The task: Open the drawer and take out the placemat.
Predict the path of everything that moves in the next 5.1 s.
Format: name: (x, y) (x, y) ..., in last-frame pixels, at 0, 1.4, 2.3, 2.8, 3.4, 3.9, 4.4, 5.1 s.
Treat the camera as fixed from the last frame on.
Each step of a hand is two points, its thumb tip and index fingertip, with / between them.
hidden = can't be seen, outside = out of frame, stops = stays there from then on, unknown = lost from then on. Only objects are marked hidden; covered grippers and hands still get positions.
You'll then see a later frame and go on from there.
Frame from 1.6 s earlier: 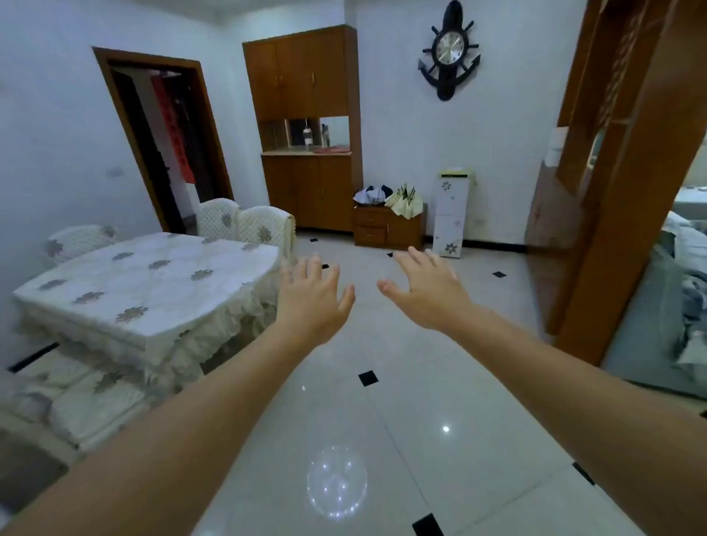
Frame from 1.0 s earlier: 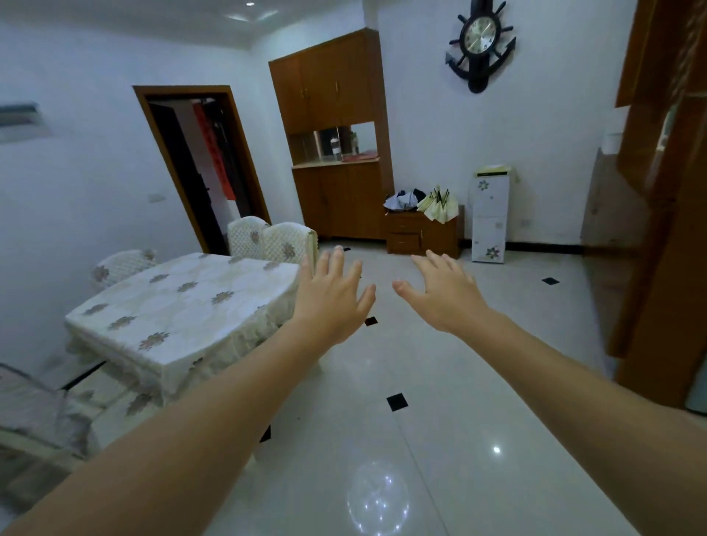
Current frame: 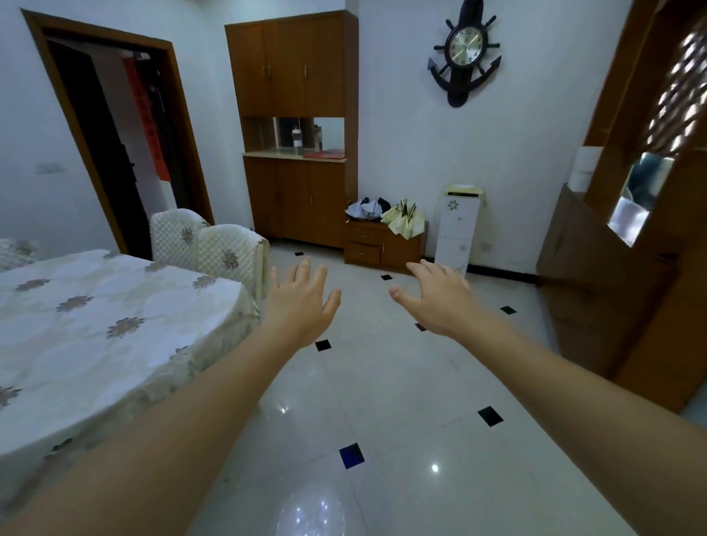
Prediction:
left hand: (338, 287)/(322, 261) (348, 212)/(337, 202) (373, 194)/(368, 186) (371, 183)/(364, 177) (360, 178)/(354, 174) (353, 174)/(348, 170) (341, 173)/(335, 170) (329, 173)/(324, 171)
right hand: (391, 284)/(410, 259) (376, 215)/(383, 205) (383, 192)/(391, 186) (381, 183)/(386, 178) (370, 176)/(377, 171) (361, 176)/(367, 173) (346, 177)/(349, 175) (337, 176)/(340, 175)

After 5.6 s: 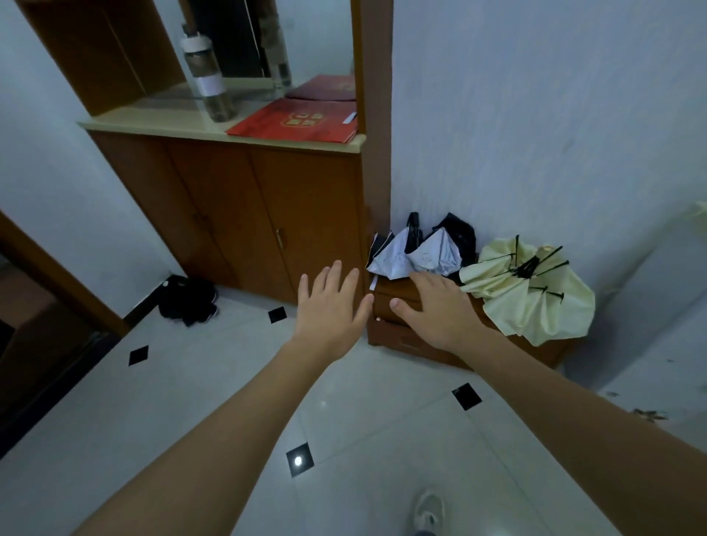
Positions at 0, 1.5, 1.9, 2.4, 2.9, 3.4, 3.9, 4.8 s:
left hand: (369, 291)/(355, 265) (372, 223)/(372, 213) (366, 239)/(365, 233) (385, 284)/(384, 276) (398, 327)/(397, 319) (407, 335)/(406, 326) (409, 330)/(410, 322) (413, 337)/(413, 329)
right hand: (393, 296)/(411, 272) (394, 228)/(414, 222) (386, 247)/(404, 244) (401, 291)/(417, 289) (411, 333)/(423, 331) (420, 335)/(429, 329) (416, 333)/(423, 328) (422, 332)/(429, 326)

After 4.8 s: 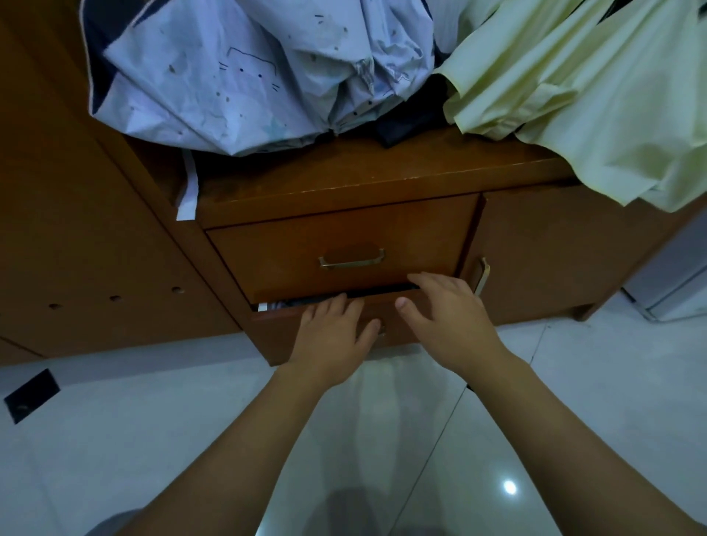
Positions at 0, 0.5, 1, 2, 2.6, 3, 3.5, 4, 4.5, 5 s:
wooden drawer with white interior: (376, 320) (376, 320) (373, 318) (367, 334) (361, 339) (362, 353) (365, 378) (367, 405) stops
left hand: (376, 317)/(365, 298) (379, 320)/(366, 297) (382, 320)/(370, 302) (359, 329)/(354, 315) (340, 335)/(333, 322) (346, 346)/(333, 341) (359, 379)/(336, 372) (367, 414)/(336, 404) (324, 355)/(307, 346) (332, 372)/(310, 355)
right hand: (401, 294)/(408, 270) (403, 303)/(410, 277) (399, 303)/(406, 278) (378, 327)/(382, 300) (371, 332)/(374, 310) (371, 346)/(380, 340) (374, 372)/(391, 372) (374, 410)/(385, 403) (360, 351)/(362, 327) (342, 344)/(342, 315)

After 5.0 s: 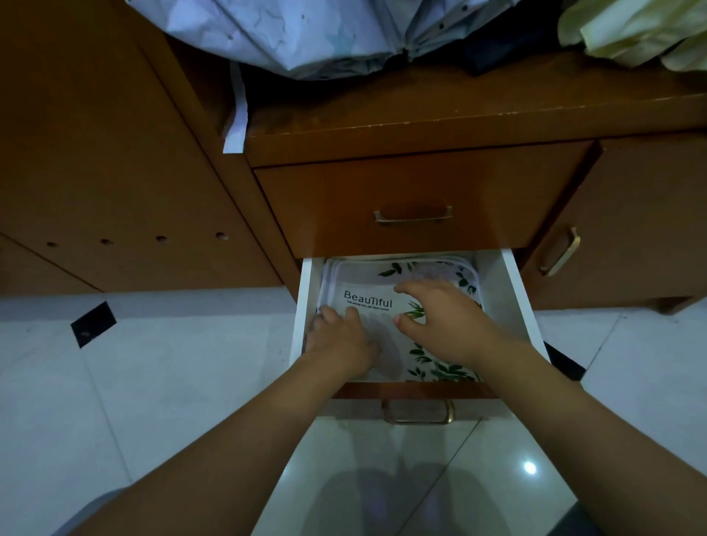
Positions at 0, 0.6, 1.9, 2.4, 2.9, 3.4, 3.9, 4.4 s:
left hand: (377, 338)/(352, 318) (368, 303)/(336, 293) (398, 330)/(392, 302) (341, 274)/(336, 252) (307, 314)/(303, 292) (289, 335)/(293, 304) (292, 323)/(293, 302) (282, 331)/(292, 313)
right hand: (392, 311)/(394, 278) (411, 323)/(412, 294) (397, 325)/(399, 282) (362, 307)/(369, 273) (314, 380)/(329, 331) (304, 375)/(321, 336) (317, 327)/(325, 328) (314, 378)/(336, 352)

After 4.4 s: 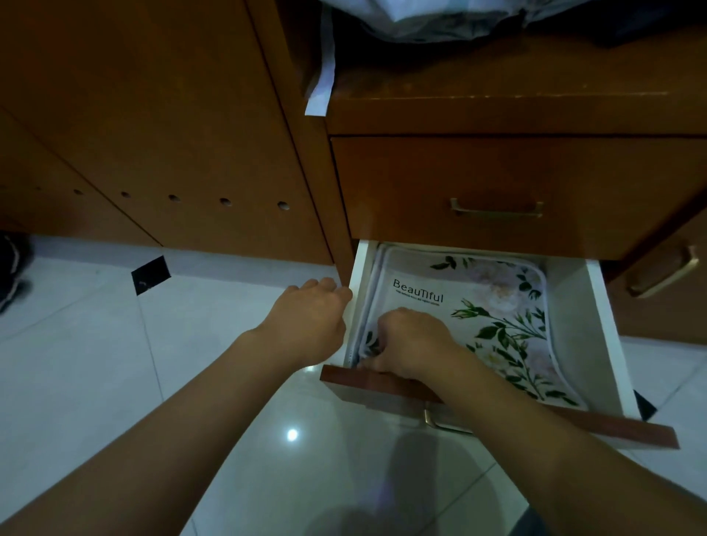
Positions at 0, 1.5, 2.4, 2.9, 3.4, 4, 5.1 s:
white leaf-print "Beautiful" placemats: (462, 322) (464, 323) (469, 297) (406, 331) (373, 344) (341, 365) (96, 378)
left hand: (332, 312)/(343, 294) (358, 313)/(352, 286) (402, 290)/(407, 300) (340, 298)/(358, 286) (289, 318)/(297, 309) (233, 316)/(248, 312) outside
right hand: (358, 365)/(383, 342) (381, 329)/(392, 331) (398, 306)/(395, 296) (402, 292)/(403, 253) (346, 281)/(352, 234) (303, 286)/(302, 235) (236, 333)/(234, 279)

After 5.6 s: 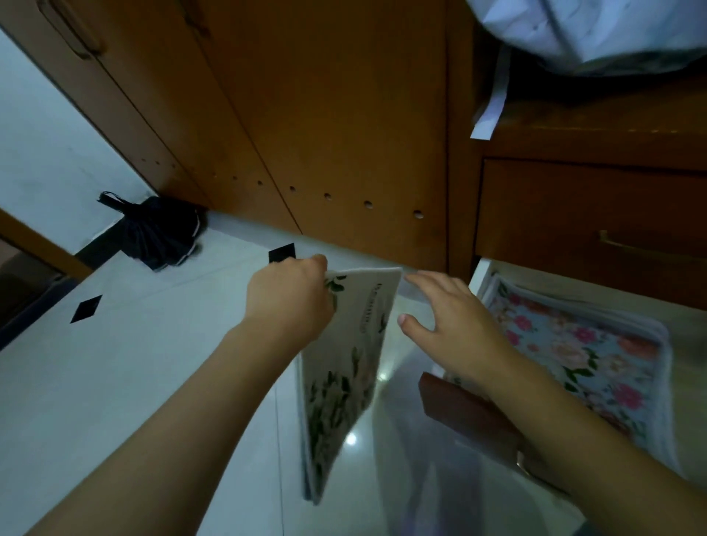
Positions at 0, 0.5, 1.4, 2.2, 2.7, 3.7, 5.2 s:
white leaf-print "Beautiful" placemats: (340, 370) (430, 400) (399, 392) (392, 382) (392, 382) (390, 386) (421, 406)
blue placemats with pink flowers: (574, 376) (574, 376) (574, 376) (572, 371) (582, 379) (589, 366) (533, 362)
left hand: (316, 279)/(314, 274) (429, 293)/(428, 292) (422, 307)/(418, 299) (421, 308)/(418, 303) (425, 311)/(420, 306) (422, 313)/(418, 306) (451, 275)/(434, 306)
right hand: (400, 309)/(404, 266) (491, 334)/(500, 282) (443, 383)/(464, 344) (442, 388)/(464, 338) (466, 363)/(476, 322) (496, 349)/(482, 351) (462, 275)/(449, 289)

